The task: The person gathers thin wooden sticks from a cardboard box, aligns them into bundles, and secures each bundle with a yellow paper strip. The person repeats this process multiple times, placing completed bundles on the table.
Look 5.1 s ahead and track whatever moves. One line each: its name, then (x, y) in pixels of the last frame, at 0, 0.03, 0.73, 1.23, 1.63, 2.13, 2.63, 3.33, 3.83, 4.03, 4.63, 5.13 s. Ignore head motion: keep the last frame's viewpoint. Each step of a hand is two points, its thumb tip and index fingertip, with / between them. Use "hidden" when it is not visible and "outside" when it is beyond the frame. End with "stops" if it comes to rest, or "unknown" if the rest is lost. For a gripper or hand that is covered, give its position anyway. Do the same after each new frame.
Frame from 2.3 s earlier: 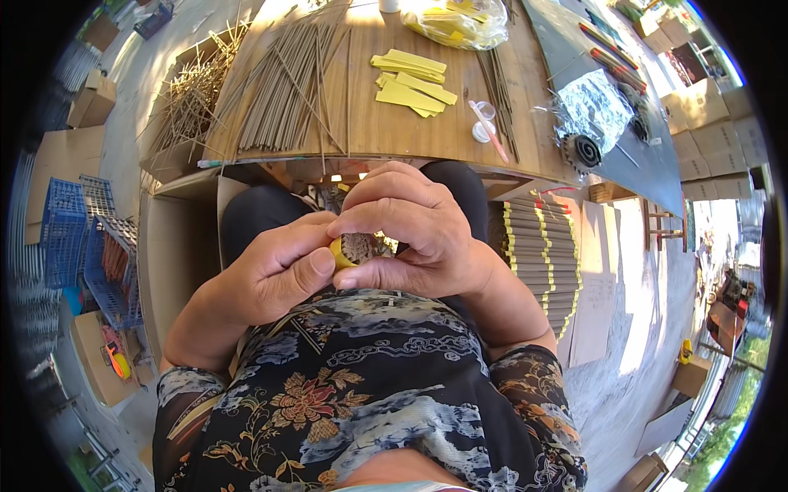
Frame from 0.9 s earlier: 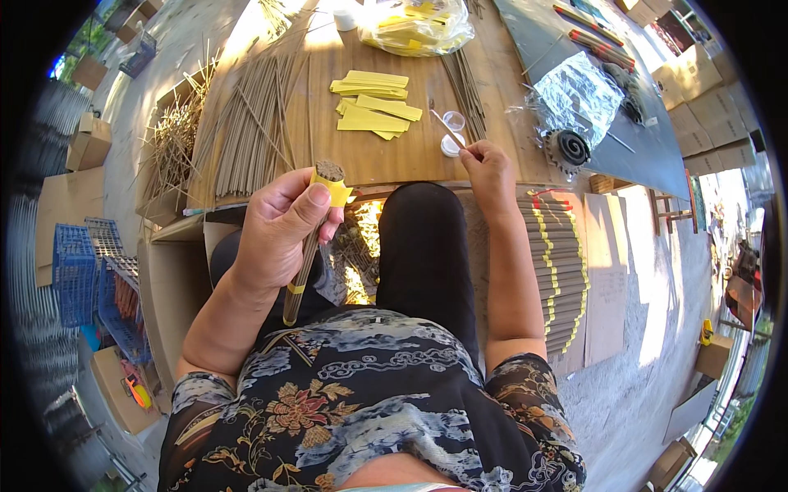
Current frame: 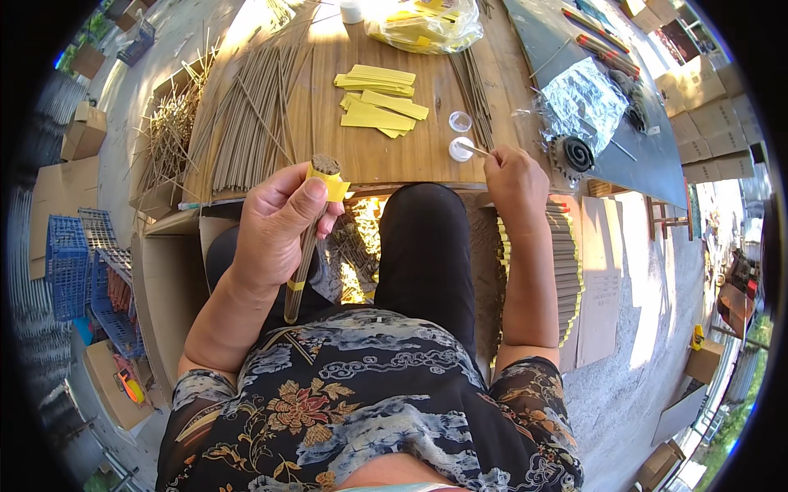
stick bundle with yellow bands: (305, 246) (305, 246) (269, 249) (233, 285) (225, 293) (227, 288) (231, 289) (240, 266) (267, 230) (268, 233) (267, 235) (259, 234)
pale pink glue spatula: (477, 151) (476, 151) (492, 136) (289, 211) (261, 226) (270, 211) (255, 216) (420, 102) (458, 133) (457, 141) (448, 155) (448, 155)
left hand: (315, 181)/(337, 184) (314, 179)/(337, 182) (239, 165)/(280, 155) (180, 196)/(237, 193) (172, 210)/(225, 207) (173, 202)/(235, 195) (179, 207)/(235, 201) (183, 191)/(236, 185) (233, 168)/(278, 152) (248, 171)/(287, 156) (239, 223)/(262, 206) (240, 198)/(252, 208)
right hand: (494, 155)/(496, 161) (495, 156)/(497, 162) (515, 169)/(512, 156) (358, 212)/(343, 198) (335, 225)/(318, 212) (344, 235)/(336, 207) (328, 244)/(322, 213) (443, 164)/(451, 143) (467, 155)/(472, 148) (455, 160)/(465, 139) (266, 269)/(253, 226) (264, 283)/(253, 240)

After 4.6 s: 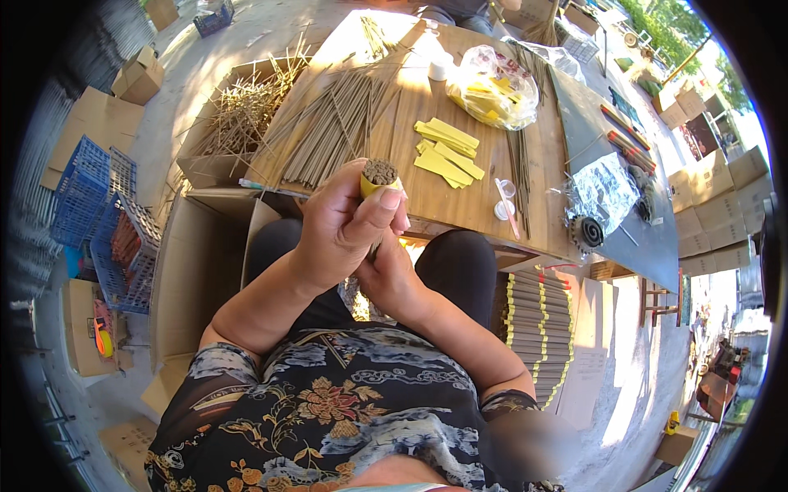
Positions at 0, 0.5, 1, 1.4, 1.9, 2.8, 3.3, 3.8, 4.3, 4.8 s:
stick bundle with yellow bands: (376, 221) (361, 220) (366, 216) (365, 223) (365, 225) (368, 221) (359, 209) (357, 198) (337, 231) (342, 212)
left hand: (390, 195)/(396, 194) (382, 181)/(378, 194) (382, 178)/(374, 187) (389, 196)/(381, 215) (390, 212)/(383, 215) (390, 194)/(377, 193) (374, 174)/(369, 186) (375, 162)/(366, 152) (303, 108)/(308, 138) (270, 84)/(279, 116)
right hand: (343, 255)/(349, 214) (335, 267)/(335, 228) (336, 241)/(347, 207) (336, 272)/(331, 248) (342, 259)/(336, 236) (340, 237)/(342, 214) (336, 239)/(335, 219) (349, 223)/(358, 205) (336, 248)/(359, 184) (358, 260)/(376, 252)

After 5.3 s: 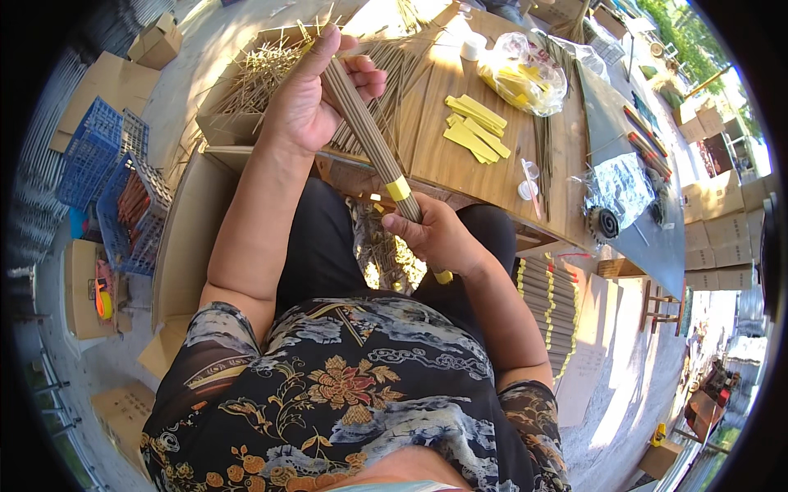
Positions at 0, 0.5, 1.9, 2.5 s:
stick bundle with yellow bands: (383, 164) (390, 170) (408, 219) (598, 328)
left hand: (330, 28)/(355, 48) (304, 25)/(364, 35) (320, 23)/(344, 38) (415, 73)/(427, 77)
right hand: (385, 223)/(396, 226) (393, 235)/(407, 248) (420, 297)/(424, 289) (564, 317)/(559, 319)

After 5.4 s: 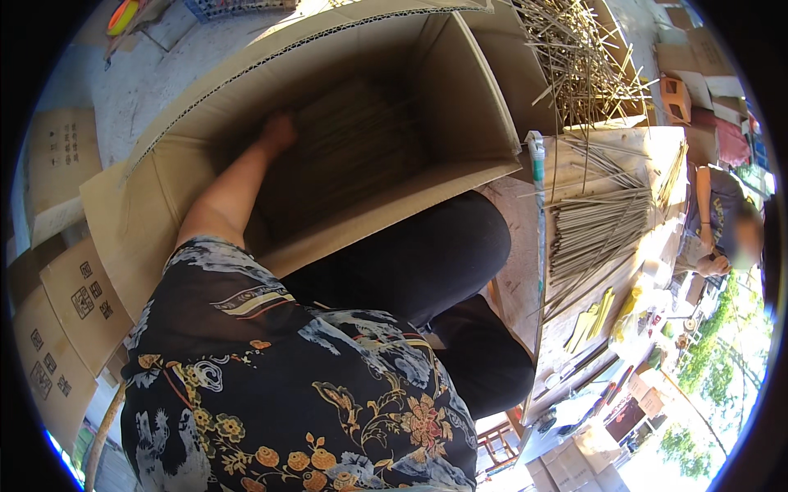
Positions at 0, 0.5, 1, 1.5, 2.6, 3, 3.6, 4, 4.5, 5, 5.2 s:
bunch of loose thin sticks: hidden (316, 105) (340, 119) (648, 408) (674, 349) (677, 345) (651, 344) (654, 331) (634, 356) (614, 357) (610, 356)
pile of yellow paper strips: (591, 320) (591, 320) (591, 320) (591, 320) (598, 335) stops
left hand: (292, 129)/(291, 118) (290, 123)/(292, 119) (309, 154)/(312, 142) (667, 409)/(674, 396) (655, 360)/(659, 354) (640, 393)/(647, 384) (637, 398)/(655, 381) (648, 375)/(656, 365) (657, 368)/(656, 359) (680, 371)/(699, 349) (673, 371)/(689, 357)
right hand: (464, 397)/(463, 397) (468, 390)/(467, 389) (491, 391)/(490, 389) (567, 380)/(601, 367) (593, 320)/(604, 311) (608, 344)/(626, 336) (600, 322)/(603, 316) (596, 317)/(601, 309) (582, 360)/(583, 356) (557, 380)/(558, 376) (555, 379)/(553, 375)

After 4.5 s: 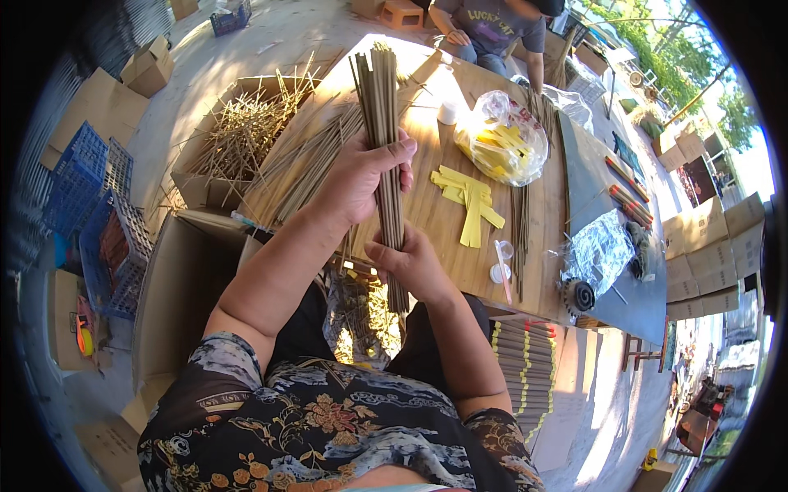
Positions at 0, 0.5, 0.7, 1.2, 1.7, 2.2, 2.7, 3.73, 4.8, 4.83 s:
bunch of loose thin sticks: (388, 178) (392, 204) (389, 209) (395, 220) (381, 234) (388, 236) (384, 236) (381, 235) stops
left hand: (408, 143)/(408, 142) (353, 120)/(342, 92) (361, 129)/(358, 103) (362, 165)/(362, 134) (324, 153)/(325, 150) (107, 85)/(104, 80) (324, 163)/(333, 140) (211, 107)/(215, 103) (326, 171)/(328, 169) (327, 171)/(327, 172)
right hand: (369, 246)/(379, 242) (375, 283)/(384, 278) (374, 284)/(382, 283) (381, 293)/(389, 292) (374, 308)/(380, 297) (377, 305)/(385, 302) (372, 306)/(383, 302) (374, 306)/(380, 299) (374, 304)/(383, 291) (373, 304)/(383, 290)

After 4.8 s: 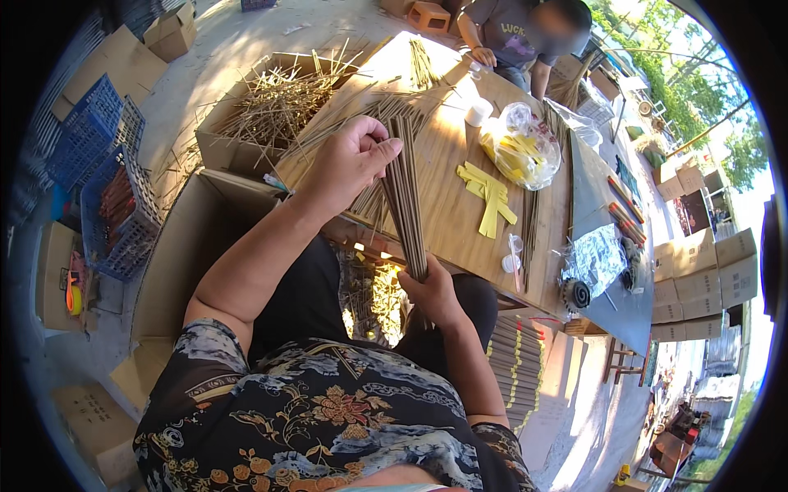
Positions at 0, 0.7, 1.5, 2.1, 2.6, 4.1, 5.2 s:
bunch of loose thin sticks: (410, 215) (416, 215) (423, 205) (463, 143) (469, 162) (452, 176) (448, 182)
pair of thin sticks: (392, 194) (347, 129) hidden hidden hidden hidden hidden
left hand: (394, 143)/(391, 144) (288, 28)/(292, 31) (245, 82)/(237, 76) (506, 129)/(510, 94) (513, 160)/(517, 130) (465, 122)/(460, 110) (295, 52)/(296, 39)
right hand: (400, 277)/(409, 265) (403, 274)/(409, 270) (405, 262)/(409, 264) (422, 208)/(428, 205) (428, 186)/(433, 179) (421, 214)/(430, 217) (419, 222)/(423, 227)

